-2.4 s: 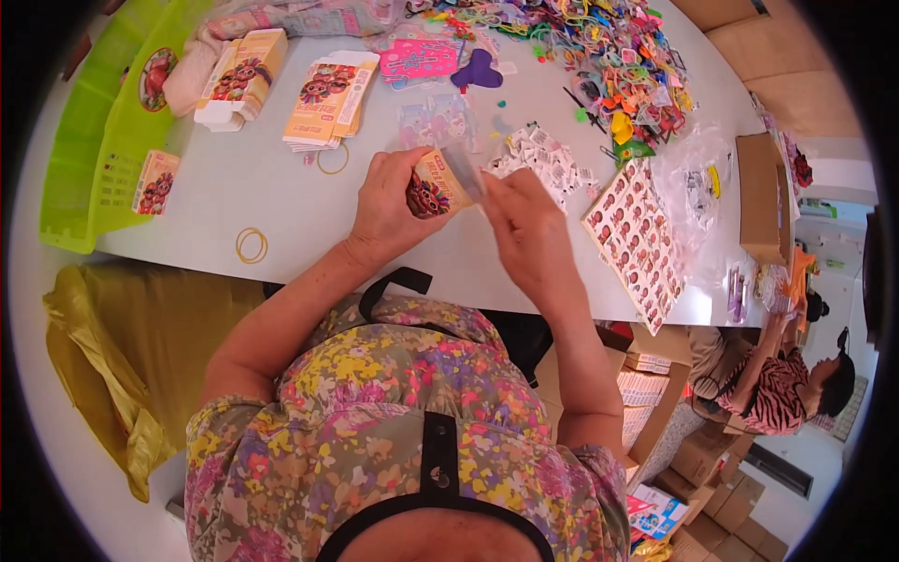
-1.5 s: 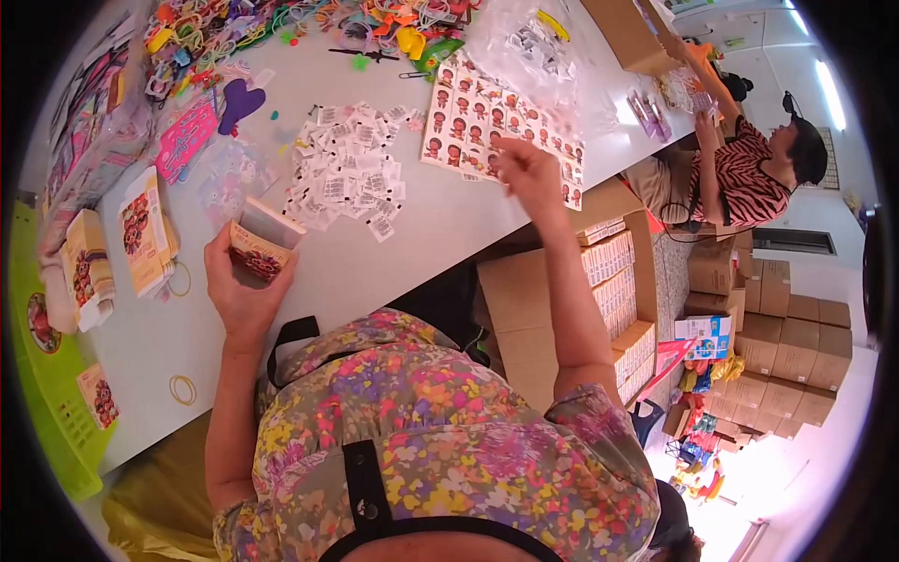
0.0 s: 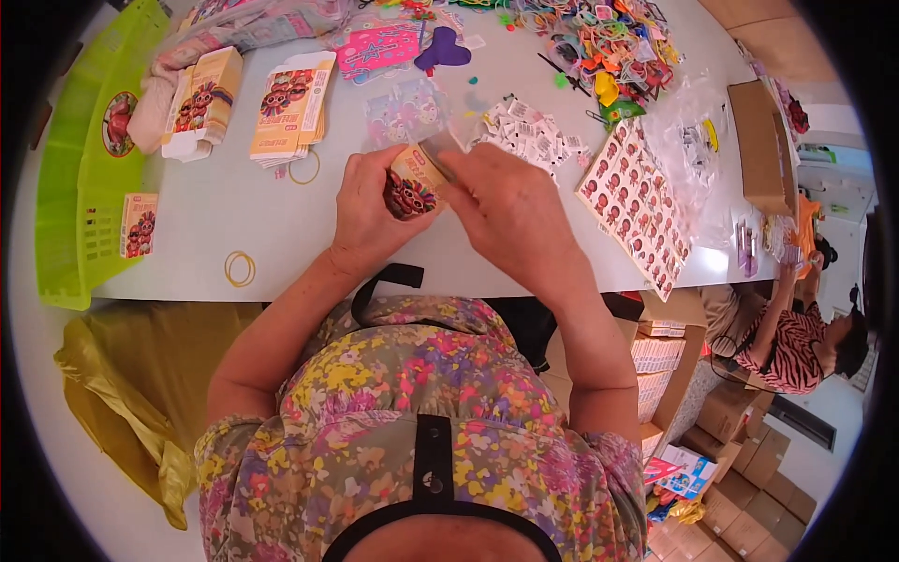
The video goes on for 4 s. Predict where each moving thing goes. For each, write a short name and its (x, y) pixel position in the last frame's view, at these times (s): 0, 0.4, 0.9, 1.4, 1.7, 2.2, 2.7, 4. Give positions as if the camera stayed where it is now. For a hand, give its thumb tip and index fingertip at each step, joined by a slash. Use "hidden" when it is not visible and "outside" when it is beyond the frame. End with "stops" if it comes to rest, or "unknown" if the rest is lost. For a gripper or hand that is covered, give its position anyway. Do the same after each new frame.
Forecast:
right hand: (463, 187)/(455, 170) (464, 165)/(444, 133) (547, 67)/(559, 64) (580, 80)/(582, 81) (582, 61)/(585, 57) (566, 97)/(570, 91) (569, 84)/(574, 84) (493, 138)/(508, 141)

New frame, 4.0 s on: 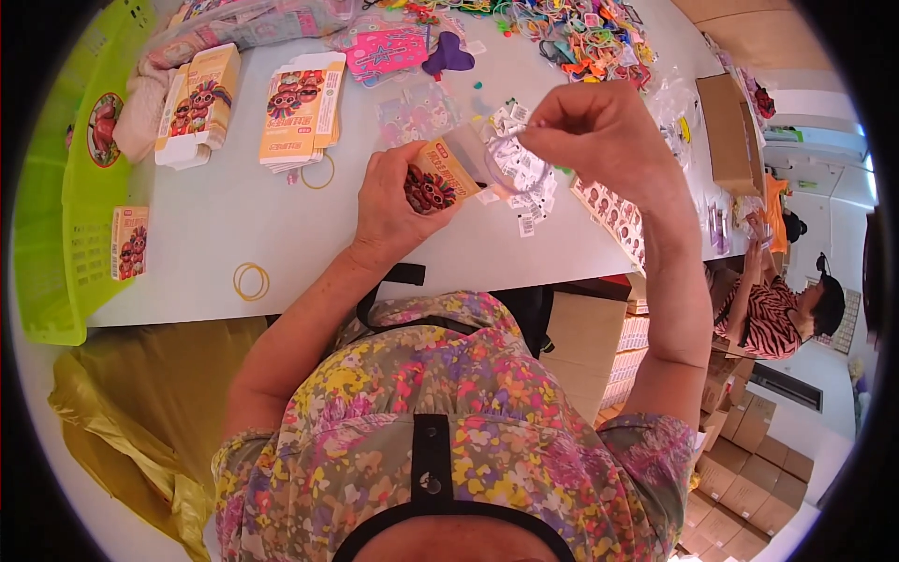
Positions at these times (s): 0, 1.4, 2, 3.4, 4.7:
small orange printed carton: (438, 178) (463, 179) (460, 273) (466, 276) (136, 217)
left hand: (456, 203)/(423, 147) (479, 212)/(433, 142) (452, 265)/(452, 228) (471, 288)/(473, 260) (142, 235)/(130, 195)
right hand: (520, 145)/(530, 147) (501, 172)/(526, 145) (490, 247)/(489, 228) (499, 271)/(496, 262) (462, 248)/(456, 237)

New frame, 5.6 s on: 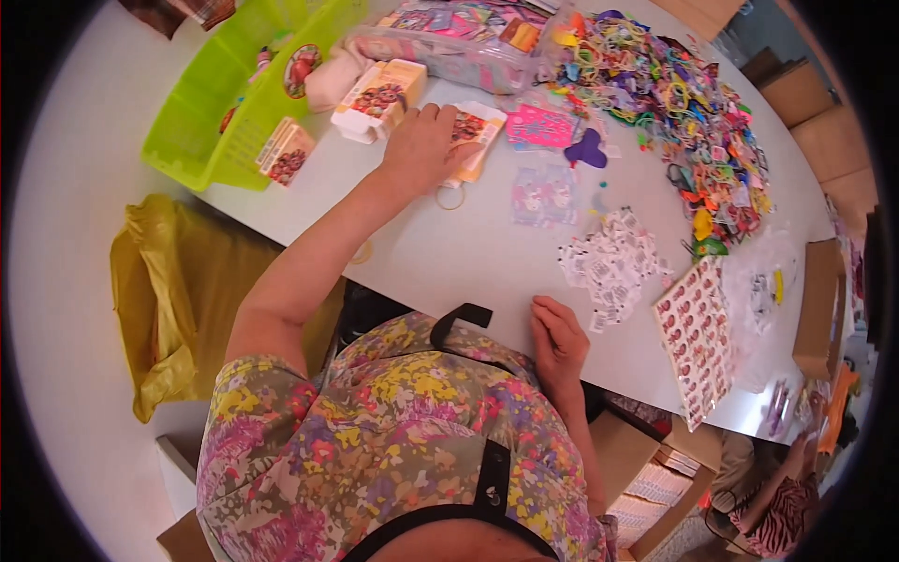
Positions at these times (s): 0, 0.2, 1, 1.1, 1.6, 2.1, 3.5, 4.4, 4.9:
small orange printed carton: (468, 136) (469, 133) (542, 256) (540, 284) (557, 326) (547, 343) (563, 340) (533, 258) (532, 266)
left hand: (460, 153)/(447, 119) (473, 148)/(452, 109) (533, 280)/(545, 253) (540, 314)/(573, 283) (559, 323)/(567, 302) (531, 344)/(554, 305) (533, 326)/(554, 288) (526, 301)/(538, 226) (524, 309)/(535, 234)
right hand: (537, 319)/(537, 307) (539, 321)/(538, 308) (572, 262)/(566, 253) (577, 274)/(572, 266) (579, 321)/(582, 309) (576, 339)/(584, 319) (584, 351)/(591, 334) (625, 289)/(632, 282) (702, 240)/(706, 248)

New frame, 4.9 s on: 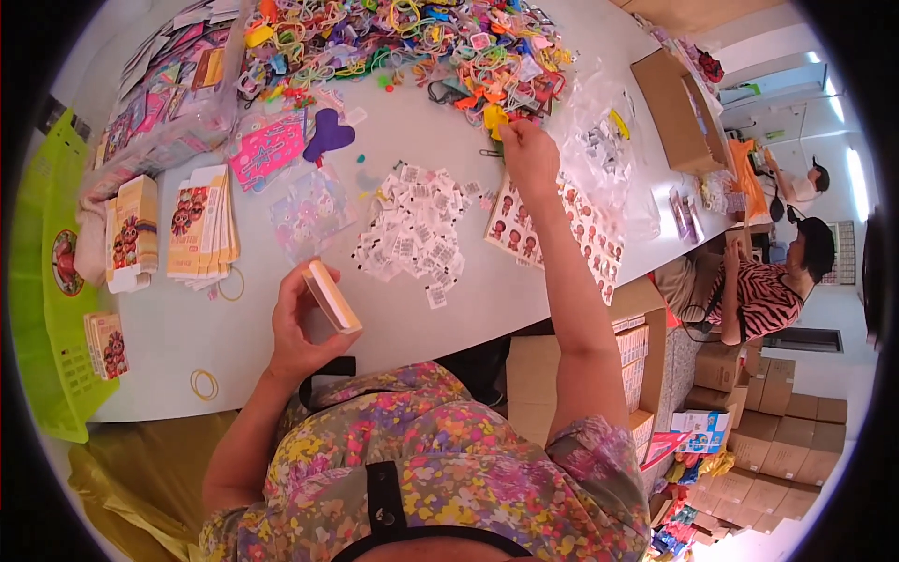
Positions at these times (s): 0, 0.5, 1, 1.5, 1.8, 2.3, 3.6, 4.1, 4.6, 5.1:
small orange printed carton: (330, 296) (334, 301) (339, 305) (341, 306) (343, 304) (346, 308) (341, 291) stops
flat yellow plastic toy: (494, 121) (493, 120) (491, 118) (482, 114) (478, 95) (435, 78) (395, 252) (381, 273) (357, 239) (378, 234)
thin pale green bracelet: hidden hidden hidden hidden hidden hidden (357, 269) (340, 278) (337, 251) (329, 270)
left hand: (354, 334)/(316, 261) (353, 340)/(318, 264) (355, 342)/(323, 266) (358, 341)/(324, 267) (359, 343)/(328, 268) (363, 341)/(328, 274) (362, 304)/(326, 259) (362, 299)/(322, 256) stops
right hand: (499, 133)/(508, 136) (513, 121)/(516, 131) (491, 132)/(500, 132) (472, 132)/(475, 122) (466, 94)/(470, 94) (420, 82)/(423, 80) (367, 263)/(372, 264) (360, 282)/(352, 272) (355, 257)/(350, 252) (373, 273)/(354, 271)

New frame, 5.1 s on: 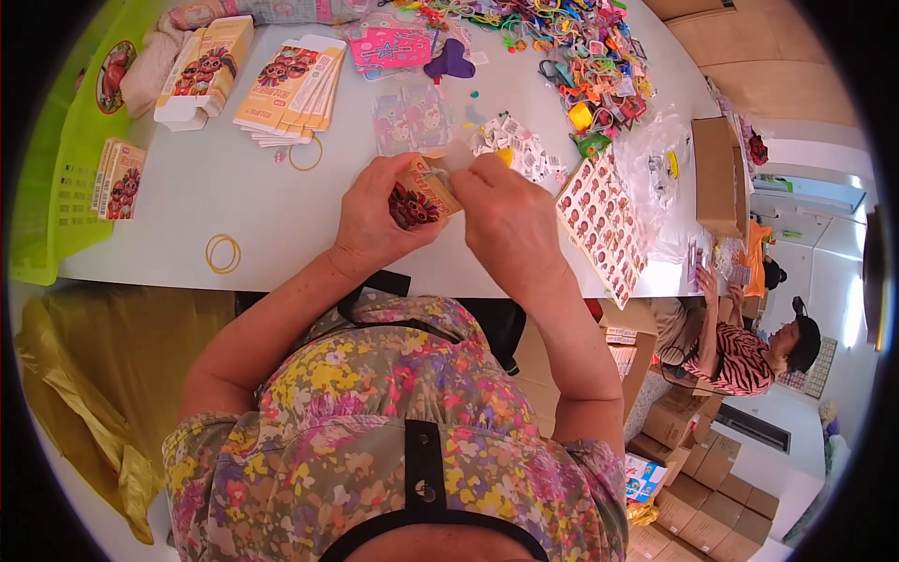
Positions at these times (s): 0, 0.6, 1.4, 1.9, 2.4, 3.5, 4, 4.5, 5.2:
small orange printed carton: (421, 195) (425, 196) (421, 195) (422, 192) (422, 191) (417, 187) (441, 201) (462, 236) (373, 171)
flat yellow plastic toy: (501, 157) (453, 173) (466, 163) (455, 155) (454, 152) hidden hidden (447, 233) hidden
left hand: (437, 217)/(417, 157) (439, 220)/(419, 159) (440, 222)/(413, 157) (440, 221)/(416, 159) (440, 221)/(412, 158) (440, 215)/(402, 152) (447, 226)/(419, 168) (424, 245)/(429, 217) (375, 215)/(341, 153)
right hand: (476, 192)/(462, 181) (459, 158)/(441, 151) (466, 184)/(464, 140) (467, 184)/(459, 161) (475, 162)/(464, 122) (434, 215)/(439, 177) (456, 207)/(489, 158) (464, 244)/(490, 201) (410, 84)/(410, 60)

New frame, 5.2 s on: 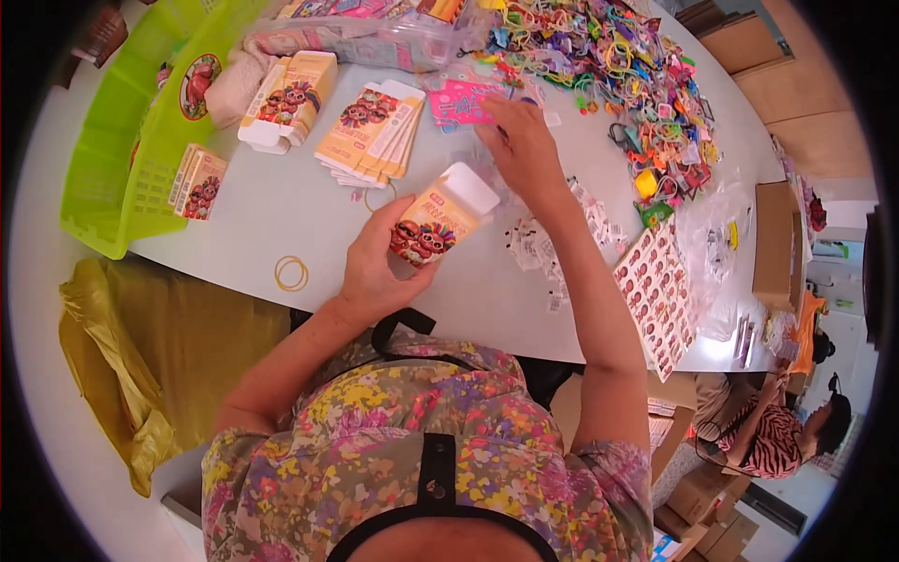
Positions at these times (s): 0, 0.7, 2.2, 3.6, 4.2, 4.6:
small orange printed carton: (437, 221) (424, 219) (479, 267) (492, 325) (483, 335) (482, 320)
pink and teal card: (468, 104) (507, 171) hidden (519, 325) hidden hidden
left hand: (435, 262)/(409, 200) (433, 254)/(402, 189) (478, 283)/(475, 229) (484, 390)/(514, 330) (484, 392)/(513, 325) (485, 368)/(505, 316)
right hand: (478, 139)/(480, 116) (558, 158)/(552, 147) (518, 273)/(521, 259) (546, 333)/(556, 326) (521, 352)/(516, 333) (509, 336)/(508, 311)

